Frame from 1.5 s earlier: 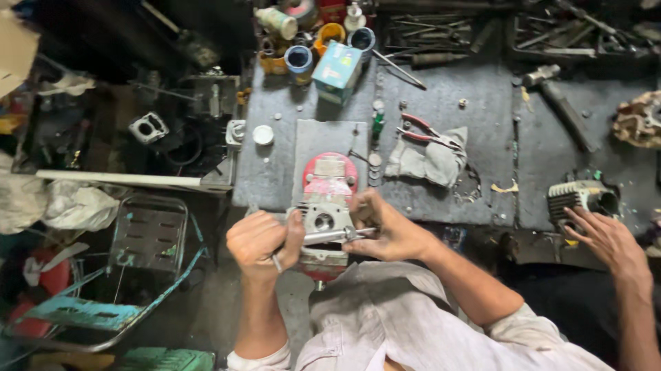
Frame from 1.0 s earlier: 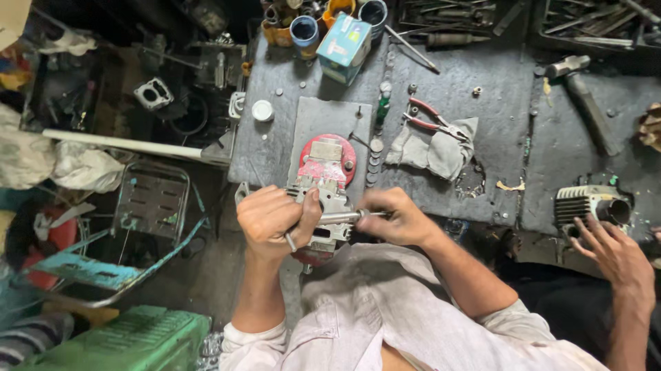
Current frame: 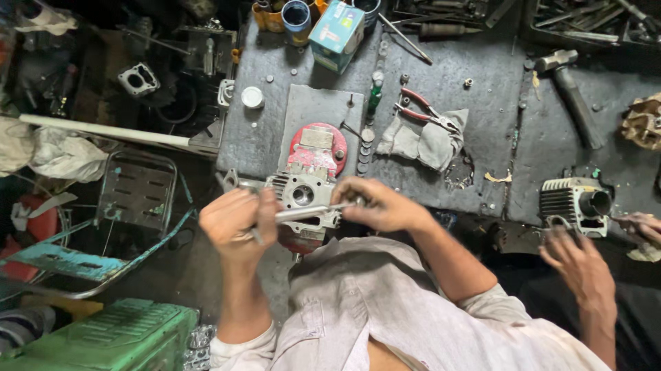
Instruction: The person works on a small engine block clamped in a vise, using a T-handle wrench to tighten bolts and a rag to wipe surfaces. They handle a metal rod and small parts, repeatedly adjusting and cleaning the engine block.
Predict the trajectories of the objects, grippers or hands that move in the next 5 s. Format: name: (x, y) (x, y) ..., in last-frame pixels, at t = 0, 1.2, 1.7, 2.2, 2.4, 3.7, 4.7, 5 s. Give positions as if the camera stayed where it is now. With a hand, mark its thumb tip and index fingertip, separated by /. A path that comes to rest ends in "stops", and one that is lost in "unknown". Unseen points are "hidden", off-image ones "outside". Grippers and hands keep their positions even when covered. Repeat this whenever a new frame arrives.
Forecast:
steel T-handle tool: (294, 214) (288, 292) (253, 292) (311, 225) (315, 221) (284, 235) (279, 239) (276, 239)
small round metal cutter head: (356, 202) (415, 76) hidden hidden hidden hidden hidden hidden
small round metal cutter head: hidden hidden (437, 82) (397, 162) (391, 183) (334, 222) (334, 228) (332, 228)
left hand: (264, 189)/(269, 212) (283, 294)/(302, 298) (250, 298)/(267, 293) (326, 229)/(317, 218) (332, 225)/(323, 211) (307, 234)/(309, 227) stops
right hand: (346, 205)/(343, 208) (409, 78)/(415, 67) (438, 82)/(440, 72) (412, 166)/(406, 147) (396, 194)/(393, 175) (351, 224)/(343, 214) (362, 200)/(368, 245) (360, 204)/(362, 249)

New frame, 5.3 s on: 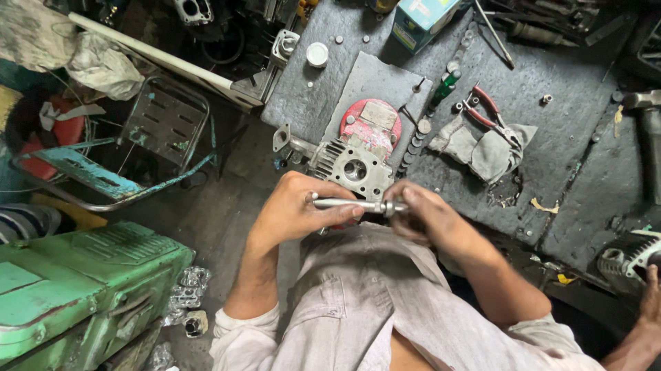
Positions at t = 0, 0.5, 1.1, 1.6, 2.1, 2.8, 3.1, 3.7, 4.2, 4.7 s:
steel T-handle tool: (343, 204) (264, 98) (359, 88) (370, 93) stops
small round metal cutter head: (389, 208) (293, 77) (379, 84) (390, 92) (394, 96) stops
small engine valve: (415, 90) (415, 90) (431, 81) (379, 139) (373, 152) (362, 167) (363, 166) (363, 167) (360, 169) (357, 171)
left hand: (356, 210)/(355, 201) (265, 112)/(264, 103) (350, 86)/(354, 87) (344, 104)/(350, 88) (287, 166)/(288, 172) (337, 172)/(340, 156) (339, 172)/(340, 153) (336, 172)/(336, 148) (335, 170)/(332, 145) (330, 170)/(328, 149)
right hand: (413, 190)/(397, 229) (434, 107)/(436, 102) (431, 81)/(437, 81) (376, 149)/(387, 150) (374, 158)/(382, 159) (367, 192)/(367, 173) (360, 196)/(365, 172) (361, 196)/(365, 174) (373, 204)/(370, 171) (370, 214)/(361, 175)

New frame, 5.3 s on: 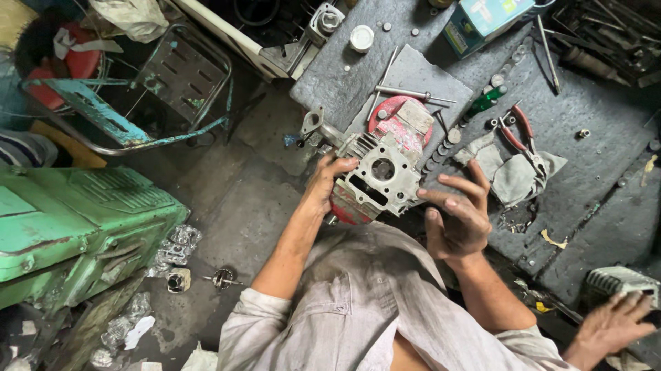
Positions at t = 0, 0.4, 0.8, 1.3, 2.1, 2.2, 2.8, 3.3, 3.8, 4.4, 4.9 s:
left hand: (350, 162)/(355, 146) (351, 161)/(355, 146) (350, 162)/(357, 153) (344, 162)/(350, 152) (347, 159)/(355, 147) (345, 161)/(354, 140) (347, 160)/(353, 150) (346, 161)/(355, 152) (347, 160)/(347, 136) (349, 162)/(344, 135) (348, 160)/(349, 135)
right hand: (433, 203)/(452, 196) (390, 203)/(391, 171) (424, 199)/(436, 193) (391, 191)/(400, 167) (373, 180)/(373, 158) (372, 178)/(373, 154) (392, 188)/(380, 162) (399, 181)/(394, 163) (395, 179)/(402, 155) (391, 167)/(399, 154) (397, 186)/(404, 161)

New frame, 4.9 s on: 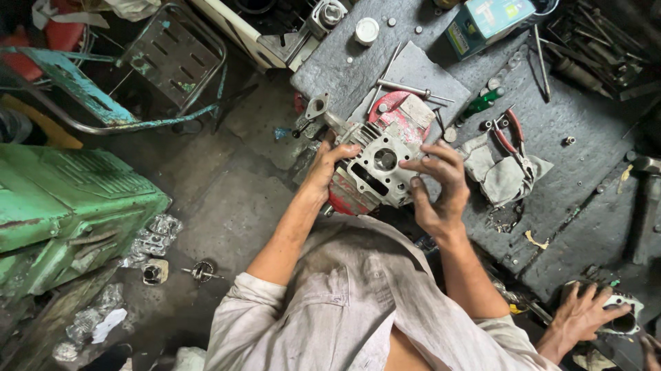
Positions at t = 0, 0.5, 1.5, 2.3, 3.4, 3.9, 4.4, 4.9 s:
small engine valve: (383, 160) hidden hidden (418, 203) (377, 185) (375, 196) (340, 199) (352, 195)
plastic squeeze bottle with nozzle: hidden hidden hidden hidden outside (508, 126) (452, 139) (455, 155)
left hand: (354, 150)/(354, 126) (354, 149)/(356, 122) (305, 238)/(303, 246) (395, 219)/(389, 208) (391, 185)/(400, 177) (384, 191)/(382, 185) (341, 208)/(331, 203) (353, 207)/(343, 197)
right hand: (404, 177)/(413, 152) (390, 178)/(389, 156) (476, 209)/(470, 188) (437, 204)/(434, 196) outside (514, 129)/(513, 103) (442, 155)/(406, 156) (437, 165)/(423, 156)

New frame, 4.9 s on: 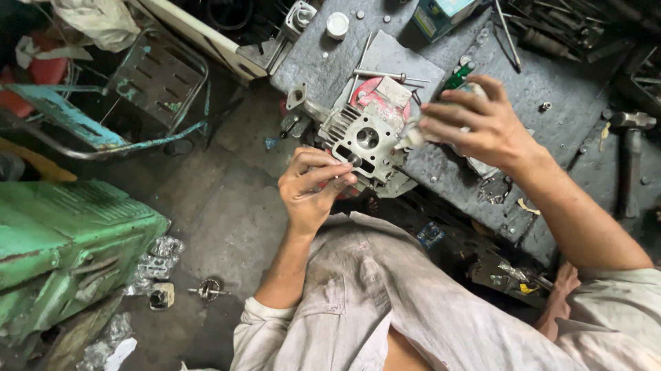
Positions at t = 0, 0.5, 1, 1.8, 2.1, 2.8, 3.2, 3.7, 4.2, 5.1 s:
small engine valve: (353, 162) (339, 170) (337, 161) (351, 154) (355, 157) (358, 156) (359, 157) (357, 161) (368, 161) (354, 170)
plastic squeeze bottle with nozzle: (446, 116) (500, 15) (467, 37) stops
grey cloth rag: (480, 165) (480, 165) (480, 165) (480, 165) (475, 135) (477, 136) (479, 135) (479, 138) (497, 133) (497, 133)
left hand: (355, 178)/(345, 167) (337, 179)/(327, 170) (336, 170)/(325, 159) (347, 160)/(340, 149) (349, 162)/(342, 152) (354, 160)/(347, 150) (353, 161)/(347, 151) (351, 161)/(345, 155) (363, 162)/(358, 154) (353, 172)/(345, 162)
right hand: (431, 133)/(416, 124) (480, 28)/outside (483, 54)/(484, 51) (459, 157)/(480, 138) (484, 150)/(489, 135) (491, 146)/(496, 149) (492, 149)/(497, 150) (482, 154)/(501, 144) (430, 163)/(439, 120) (415, 171)/(402, 151)

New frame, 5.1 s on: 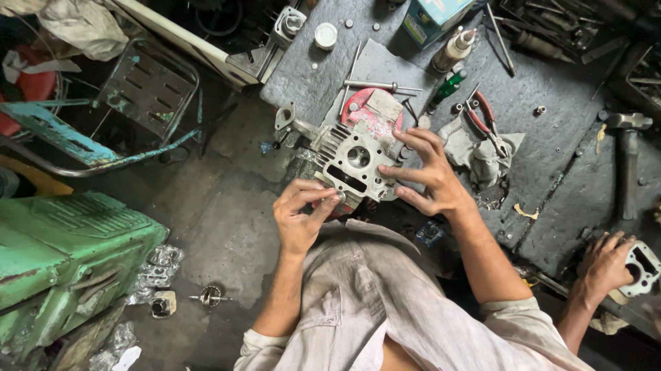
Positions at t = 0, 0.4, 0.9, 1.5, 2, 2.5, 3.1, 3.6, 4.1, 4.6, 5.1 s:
small engine valve: (339, 197) (339, 199) (337, 205) (340, 209) (341, 213) (343, 216) (347, 214) (348, 215) (350, 214) stops
left hand: (338, 199)/(330, 190) (337, 202)/(330, 195) (332, 204)/(323, 198) (337, 208)/(330, 200) (337, 210)/(331, 201) (340, 214)/(335, 206) (346, 212)/(339, 203) (347, 212)/(341, 203) (348, 220)/(341, 209) (348, 222)/(342, 213) (352, 214)/(346, 204)
right hand: (401, 195)/(387, 175) (400, 189)/(387, 171) (403, 191)/(388, 174) (399, 188)/(384, 171) (399, 189)/(382, 173) (399, 178)/(382, 168) (407, 180)/(387, 167) (466, 153)/(417, 153) (404, 201)/(389, 175) (406, 171)/(377, 153) (397, 174)/(372, 153)

